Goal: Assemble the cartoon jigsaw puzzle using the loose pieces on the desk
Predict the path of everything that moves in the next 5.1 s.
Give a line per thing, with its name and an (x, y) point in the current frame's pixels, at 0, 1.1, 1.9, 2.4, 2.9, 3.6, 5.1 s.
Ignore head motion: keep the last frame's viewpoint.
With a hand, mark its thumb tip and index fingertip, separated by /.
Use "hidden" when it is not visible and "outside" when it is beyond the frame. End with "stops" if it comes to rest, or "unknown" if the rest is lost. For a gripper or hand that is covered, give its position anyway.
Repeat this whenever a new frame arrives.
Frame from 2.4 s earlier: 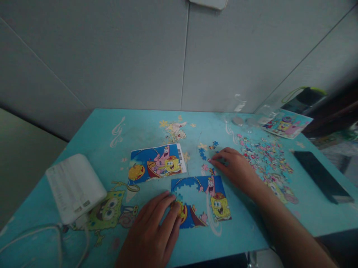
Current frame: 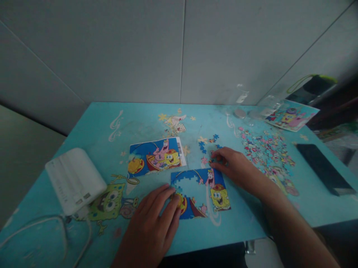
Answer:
dark multicolored puzzle piece: (211, 162) (200, 192) (200, 187) (210, 176) (202, 186) (203, 188) (203, 192)
right hand: (214, 163)/(212, 161) (202, 192)/(197, 190) (204, 186)/(195, 186) (211, 176)/(207, 175) (206, 182)/(203, 185) (211, 188)/(209, 189) (205, 196)/(206, 196)

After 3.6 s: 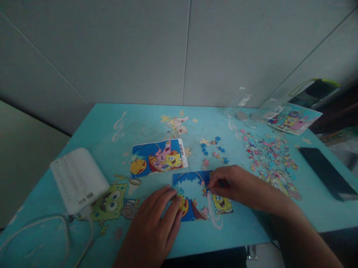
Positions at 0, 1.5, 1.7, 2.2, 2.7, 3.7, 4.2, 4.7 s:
right hand: (213, 191)/(211, 191) (207, 199)/(207, 198) (208, 198)/(206, 195) (207, 199)/(207, 197) (207, 198)/(206, 196) (206, 193)/(206, 189) (227, 162)/(229, 163) (223, 160)/(222, 161)

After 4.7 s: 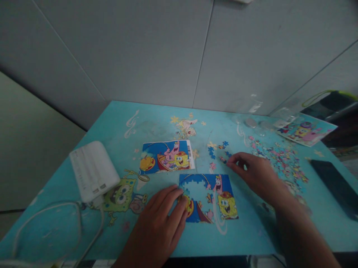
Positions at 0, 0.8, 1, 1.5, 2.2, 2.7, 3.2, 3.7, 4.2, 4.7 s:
blue puzzle piece: (227, 163) (191, 178) (189, 187) (186, 186) (188, 181) (186, 187) (186, 187) (187, 181) (187, 187) (187, 186)
right hand: (230, 165)/(229, 166) (197, 181)/(192, 181) (195, 187)/(194, 186) (193, 189)/(189, 186) (196, 184)/(189, 183) (195, 189)/(184, 188) (196, 193)/(187, 187) (195, 189)/(188, 183) (193, 189)/(188, 187) (192, 188)/(190, 186)

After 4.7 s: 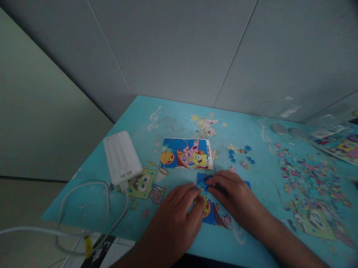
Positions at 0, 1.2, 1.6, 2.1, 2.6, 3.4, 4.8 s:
blue puzzle piece: (206, 186) (211, 181) (208, 182) (209, 185) (209, 188) (205, 192) hidden
right hand: (210, 189)/(207, 187) (219, 183)/(207, 177) (215, 187)/(208, 181) (216, 189)/(207, 182) (214, 191)/(205, 185) (208, 196)/(206, 189) (232, 156)/(235, 156)

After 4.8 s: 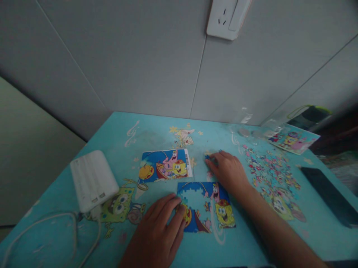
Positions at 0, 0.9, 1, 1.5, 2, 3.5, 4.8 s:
blue puzzle piece: (208, 157) (207, 158) (206, 158) (205, 160) (203, 162) (183, 193) (182, 195)
right hand: (209, 161)/(211, 161) (213, 158)/(209, 158) (210, 159)/(208, 157) (209, 160)/(207, 159) (207, 163)/(202, 160) (190, 193)/(184, 195) (192, 209)/(183, 202)

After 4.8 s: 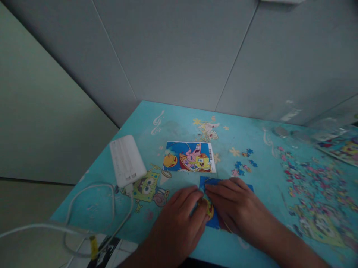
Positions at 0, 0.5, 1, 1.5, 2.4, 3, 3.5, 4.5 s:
left hand: (205, 215)/(209, 205) (202, 213)/(209, 207) (205, 212)/(211, 201) (207, 215)/(210, 194) (203, 213)/(209, 193) (198, 200)/(206, 184) (207, 202)/(209, 188) (204, 203)/(210, 186)
right hand: (214, 204)/(206, 196) (222, 196)/(210, 189) (218, 198)/(209, 191) (222, 193)/(210, 186) (215, 193)/(206, 183) (228, 180)/(223, 180) (231, 206)/(224, 189) (213, 183)/(208, 179)

